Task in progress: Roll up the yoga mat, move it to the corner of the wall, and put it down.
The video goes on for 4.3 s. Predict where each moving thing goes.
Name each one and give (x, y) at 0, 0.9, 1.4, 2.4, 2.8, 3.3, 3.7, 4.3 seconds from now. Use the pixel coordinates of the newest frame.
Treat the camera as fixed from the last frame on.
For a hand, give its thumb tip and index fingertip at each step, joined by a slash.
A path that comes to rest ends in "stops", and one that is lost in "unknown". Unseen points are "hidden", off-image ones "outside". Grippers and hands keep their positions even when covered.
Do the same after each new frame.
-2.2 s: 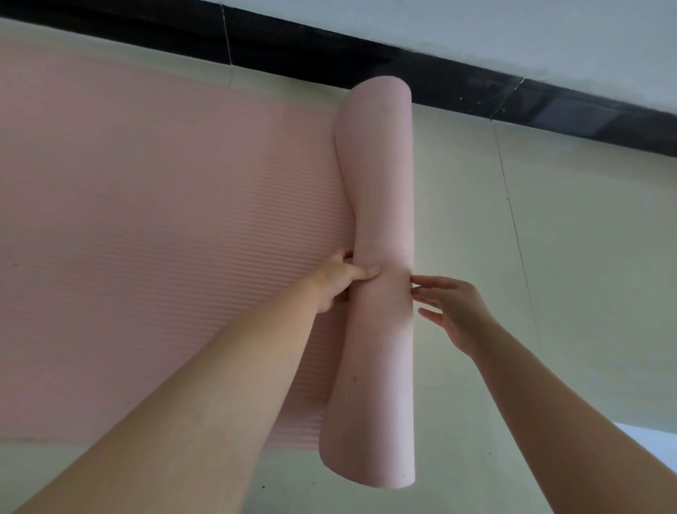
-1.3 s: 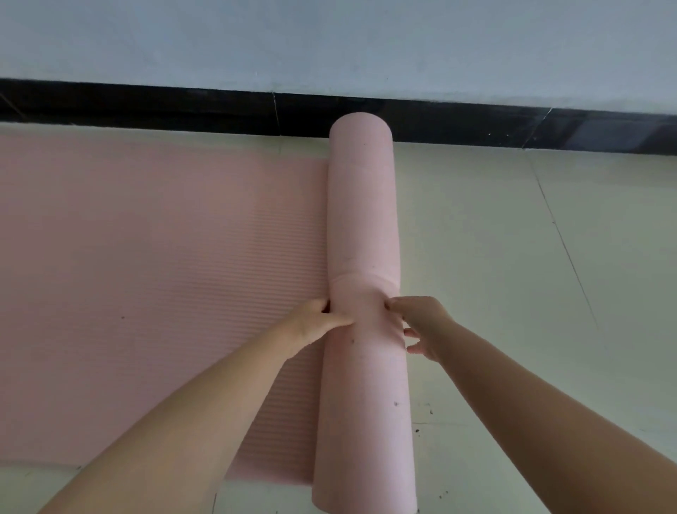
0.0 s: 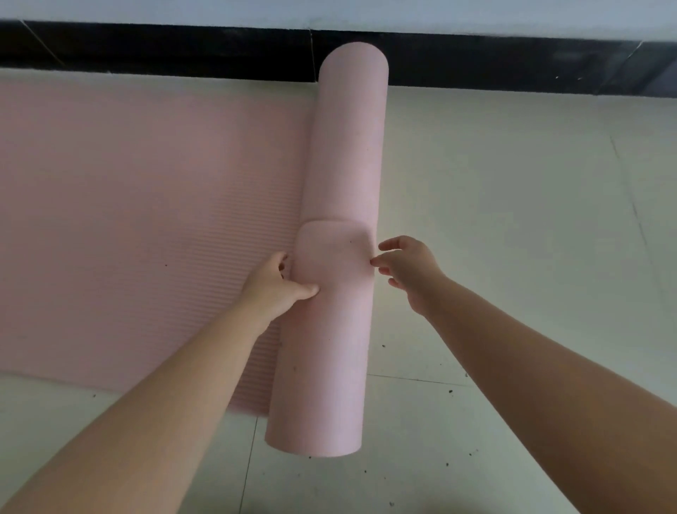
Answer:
pink yoga mat: (312, 244) (236, 223) (215, 240) (185, 229) (176, 226) (154, 221) (91, 223) (30, 220)
left hand: (316, 285)/(294, 256) (259, 314)/(236, 242) (203, 224)/(229, 217) (209, 249)/(216, 194) (187, 244)/(199, 192) (145, 240)/(203, 239) (88, 240)/(113, 228) (30, 254)/(62, 220)
right hand: (379, 266)/(370, 255) (307, 273)/(299, 248) (265, 254)/(266, 235) (173, 294)/(236, 277) (144, 290)/(203, 269) (150, 313)/(184, 310) (75, 332)/(110, 315) (20, 343)/(81, 315)

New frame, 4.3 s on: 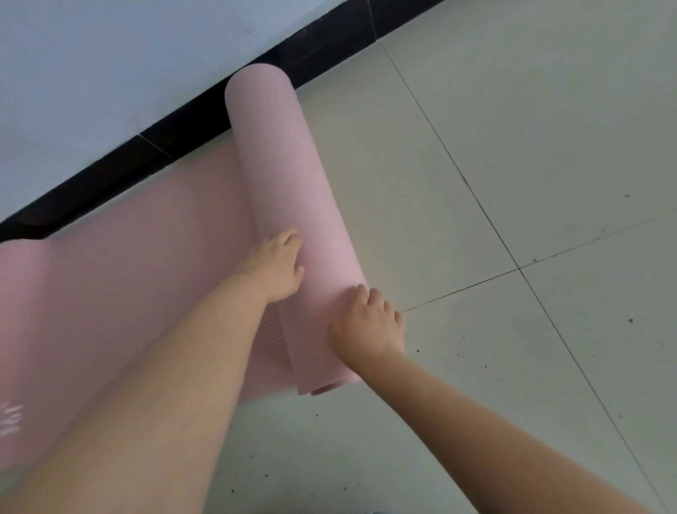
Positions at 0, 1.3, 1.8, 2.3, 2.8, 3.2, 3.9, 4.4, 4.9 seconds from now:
pink yoga mat: (291, 228) (187, 291) (141, 306) (122, 318) (93, 334) (94, 336) (64, 355) (34, 370) (9, 379)
left hand: (301, 258)/(299, 226) (192, 258)/(212, 247) (138, 277)/(166, 262) (83, 285)/(109, 270) (62, 306)/(89, 293) (69, 313)/(107, 287) (38, 324)/(65, 310) outside/(15, 314) outside
right hand: (345, 321)/(359, 290) (227, 316)/(230, 341) (176, 328)/(172, 339) (164, 313)/(183, 294) (123, 327)/(128, 329) (134, 339)/(127, 349) (103, 359)/(109, 362) (60, 359)/(65, 362) (9, 361)/(25, 354)

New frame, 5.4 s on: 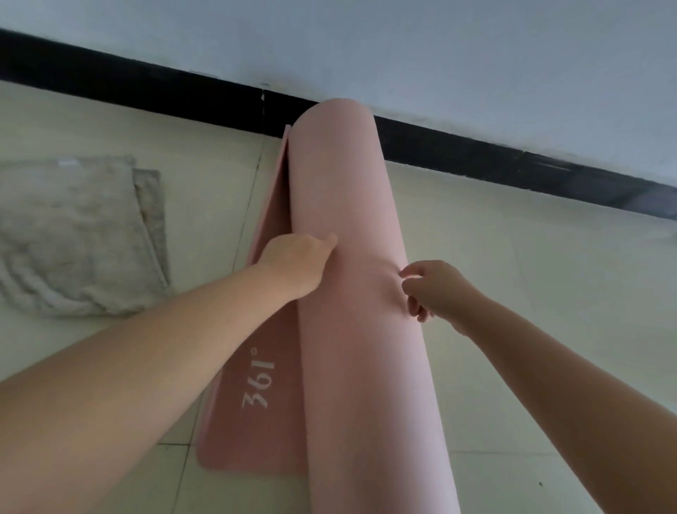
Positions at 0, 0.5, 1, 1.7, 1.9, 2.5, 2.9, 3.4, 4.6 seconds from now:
pink yoga mat: (354, 313) (342, 283) (365, 264) (484, 56) outside outside outside outside hidden
left hand: (306, 251)/(327, 236) (266, 224)/(257, 238) (340, 212)/(304, 219) outside outside unknown
right hand: (414, 289)/(395, 279) (396, 212)/(396, 217) (393, 214)/(393, 230) outside outside unknown

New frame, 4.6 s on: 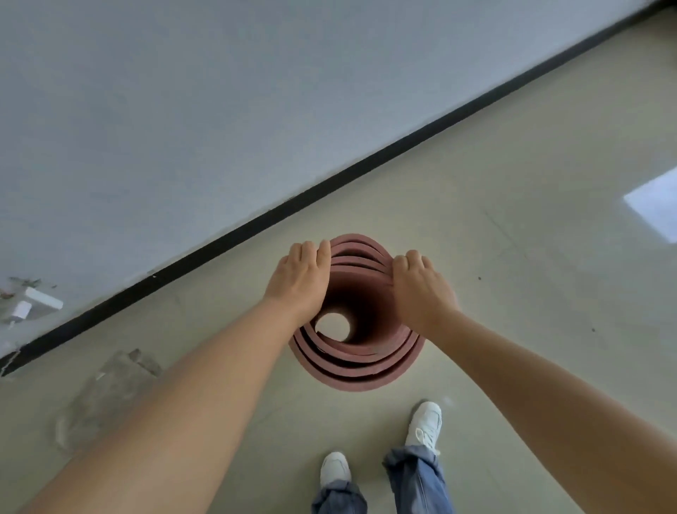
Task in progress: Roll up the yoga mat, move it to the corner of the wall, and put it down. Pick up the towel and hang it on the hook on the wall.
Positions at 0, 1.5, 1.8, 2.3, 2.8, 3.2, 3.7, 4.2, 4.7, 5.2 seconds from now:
pink yoga mat: (358, 316) outside outside outside outside outside outside outside outside hidden
left hand: (308, 273)/(322, 228) outside outside outside outside outside outside outside outside outside
right hand: (404, 282)/(394, 265) outside outside outside outside outside outside outside outside outside

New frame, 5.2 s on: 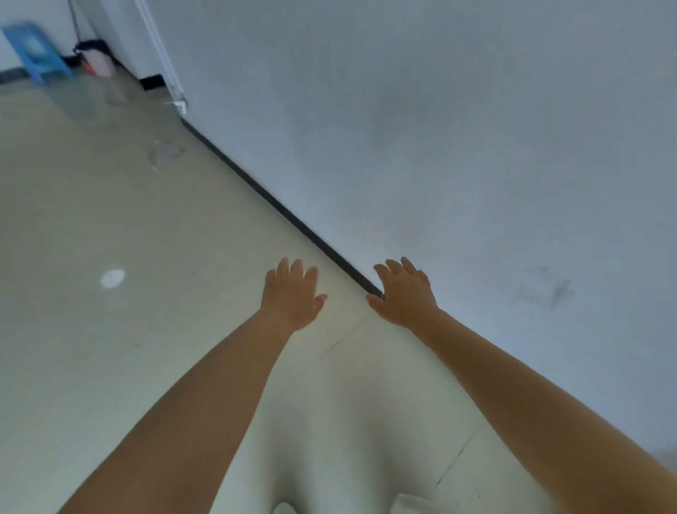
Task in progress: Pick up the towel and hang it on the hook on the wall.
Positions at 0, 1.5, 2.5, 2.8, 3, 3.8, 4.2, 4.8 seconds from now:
left hand: (325, 289)/(311, 264) outside outside (12, 52)/(14, 53) (41, 53)/(46, 55) (121, 103)/(127, 107) (137, 145)/(143, 149) (146, 155)/(150, 157)
right hand: (367, 294)/(376, 263) (22, 113)/(32, 108) (31, 65)/(41, 66) (50, 60)/(61, 62) (73, 64)/(83, 67) (126, 121)/(130, 127) (144, 158)/(149, 163) (152, 169)/(153, 171)

